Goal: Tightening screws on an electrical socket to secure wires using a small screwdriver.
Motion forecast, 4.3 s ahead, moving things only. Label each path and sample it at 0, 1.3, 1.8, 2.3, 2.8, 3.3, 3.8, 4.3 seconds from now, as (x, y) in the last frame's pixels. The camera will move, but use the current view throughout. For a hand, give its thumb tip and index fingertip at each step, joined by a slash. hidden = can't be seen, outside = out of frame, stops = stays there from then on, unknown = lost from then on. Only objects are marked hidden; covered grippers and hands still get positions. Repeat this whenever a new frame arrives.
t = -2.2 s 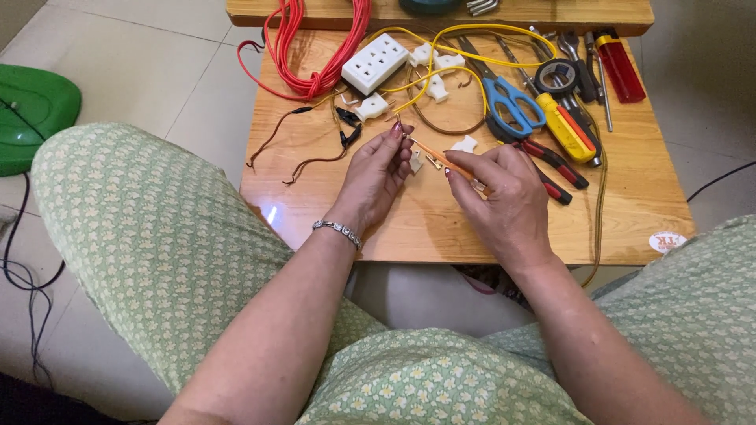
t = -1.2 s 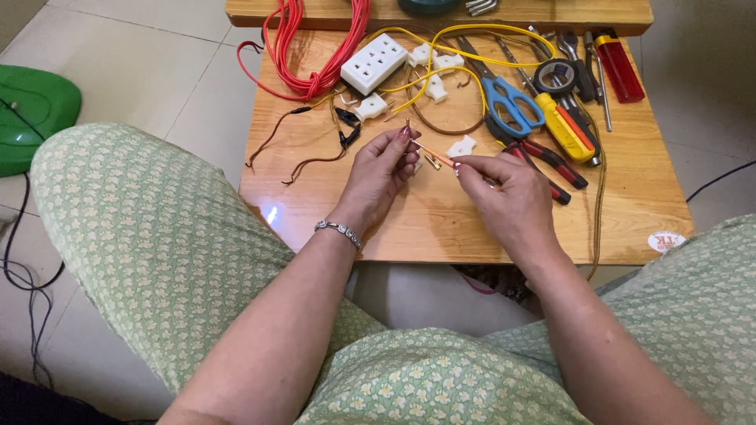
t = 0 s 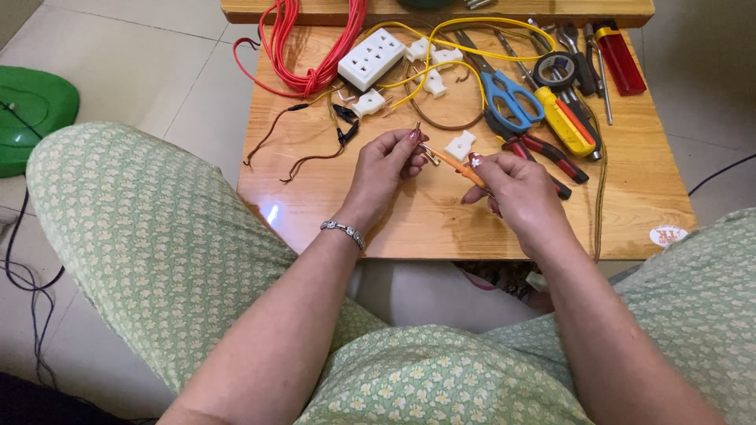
right hand: (476, 163)/(468, 172) (478, 174)/(475, 177) (478, 177)/(479, 173) (474, 179)/(480, 168) (472, 187)/(480, 169) (467, 182)/(474, 171) (479, 176)/(474, 181) (476, 181)/(470, 179)

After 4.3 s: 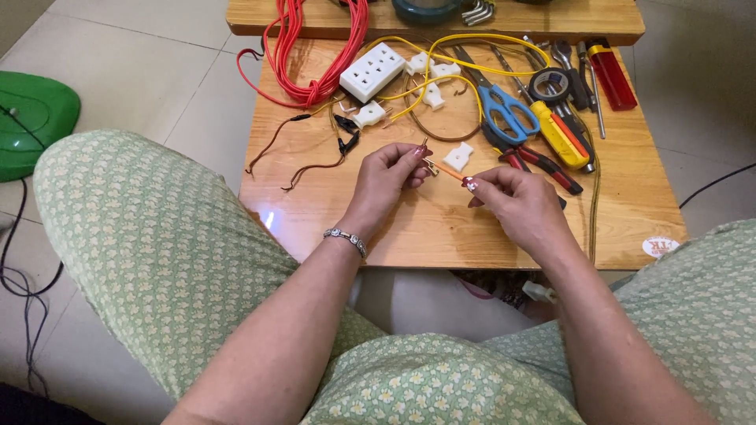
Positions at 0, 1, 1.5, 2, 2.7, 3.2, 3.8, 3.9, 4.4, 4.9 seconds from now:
small orange screwdriver: (452, 174) (461, 178) (454, 176) (459, 178) (454, 177) (459, 178) (454, 179) (454, 179) (458, 162) (461, 157)
right hand: (475, 190)/(469, 189) (467, 195)/(470, 181) (472, 187)/(469, 191) (466, 192)/(471, 184) (470, 190)/(470, 188) (466, 195)/(472, 182) (465, 195)/(470, 191) (464, 195)/(470, 191) (470, 177)/(467, 182) (472, 173)/(470, 181)

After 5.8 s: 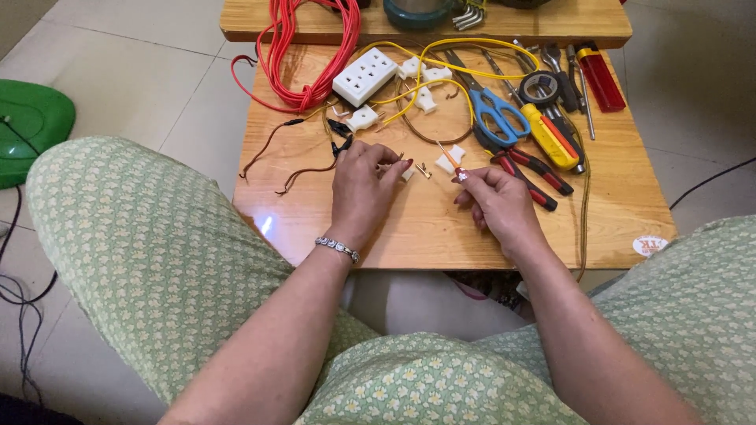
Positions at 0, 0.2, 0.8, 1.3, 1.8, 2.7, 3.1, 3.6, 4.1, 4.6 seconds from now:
small orange screwdriver: (454, 163) (453, 164) (453, 162) (452, 163) (453, 164) (453, 163) (458, 158) (466, 169) (468, 172) (474, 170)
brass plug pin: (423, 171) (423, 171) (423, 171) (423, 171) (423, 171) hidden hidden (441, 180) (448, 185) (444, 185)
left hand: (407, 163)/(394, 162) (407, 170)/(397, 169) (410, 168)/(398, 167) (415, 178)/(404, 176) (406, 176)/(400, 171) (428, 191)/(424, 185) (432, 183)/(426, 179) (444, 186)/(435, 169) (450, 201)/(451, 177) (450, 201)/(450, 182)

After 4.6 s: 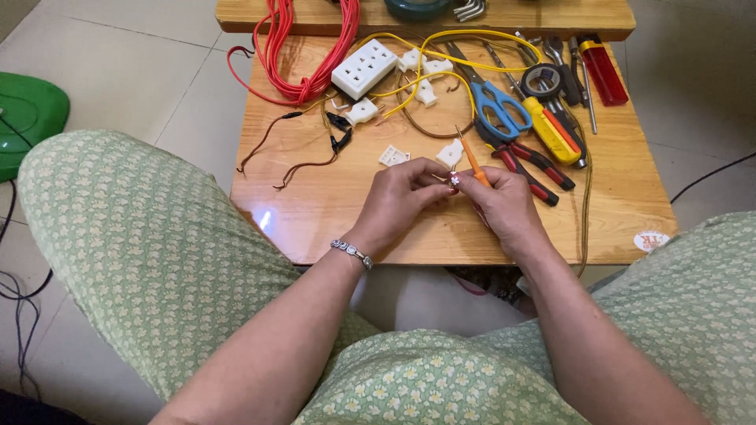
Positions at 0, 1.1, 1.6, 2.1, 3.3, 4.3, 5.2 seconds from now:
small orange screwdriver: (475, 164) (457, 165) (447, 173) (445, 170) (446, 172) (437, 173) (448, 176)
brass plug pin: (444, 179) (421, 143) (405, 132) (401, 131) (408, 135) (413, 140) (413, 140)
left hand: (451, 195)/(451, 177) (418, 154)/(419, 140) (402, 141)/(403, 132) (395, 139)/(399, 130) (400, 142)/(403, 134) (404, 145)/(408, 138) (405, 148)/(408, 140)
right hand: (459, 176)/(459, 182) (445, 181)/(446, 184) (447, 192)/(449, 175) (450, 185)/(449, 168) (450, 185)/(448, 169) (446, 188)/(448, 178) (449, 191)/(454, 177)

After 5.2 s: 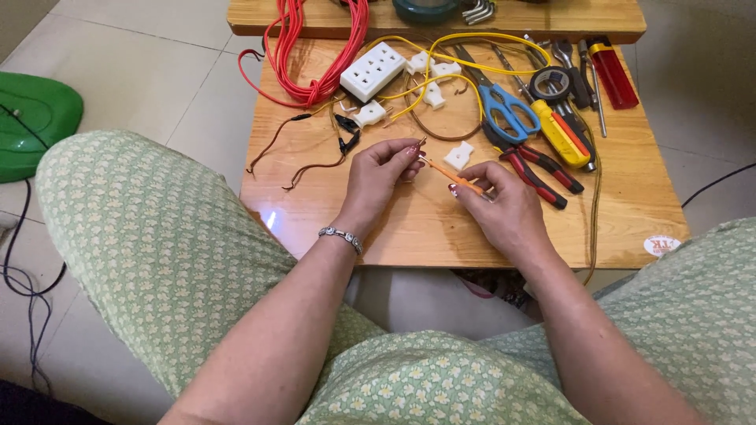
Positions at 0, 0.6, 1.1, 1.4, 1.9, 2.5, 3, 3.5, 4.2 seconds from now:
right hand: (457, 193)/(462, 179) (464, 186)/(457, 197) (459, 189)/(454, 197) (449, 200)/(458, 186) (455, 190)/(454, 185) (458, 186)/(450, 197) (458, 189)/(453, 194) (457, 193)/(453, 196) (463, 190)/(471, 178)

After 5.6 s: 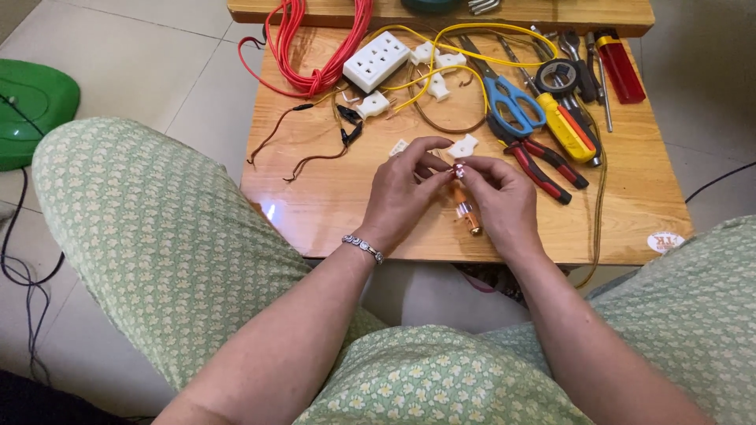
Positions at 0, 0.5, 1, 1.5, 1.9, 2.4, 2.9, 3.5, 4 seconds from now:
brass plug pin: (452, 170) (457, 169) (467, 166) (455, 173) (462, 163) (458, 163) (455, 163) (452, 163) (459, 164)
white plug casing half: (462, 148) (462, 148) (462, 148) (462, 148) (452, 158) (455, 160) (432, 159) (438, 169) (454, 176)
left hand: (454, 180)/(452, 147) (429, 157)/(426, 128) (411, 159)/(406, 140) (427, 168)/(429, 149) (442, 180)/(444, 166) (444, 183)/(449, 163) (428, 142)/(432, 133) (432, 162)/(434, 152) (446, 183)/(451, 161)
right hand: (458, 174)/(457, 162) (470, 166)/(465, 159) (477, 165)/(472, 160) (461, 169)/(461, 164) (466, 165)/(463, 162) (463, 162)/(464, 159) (431, 175)/(428, 169) (465, 158)/(461, 153) (469, 159)/(473, 154)

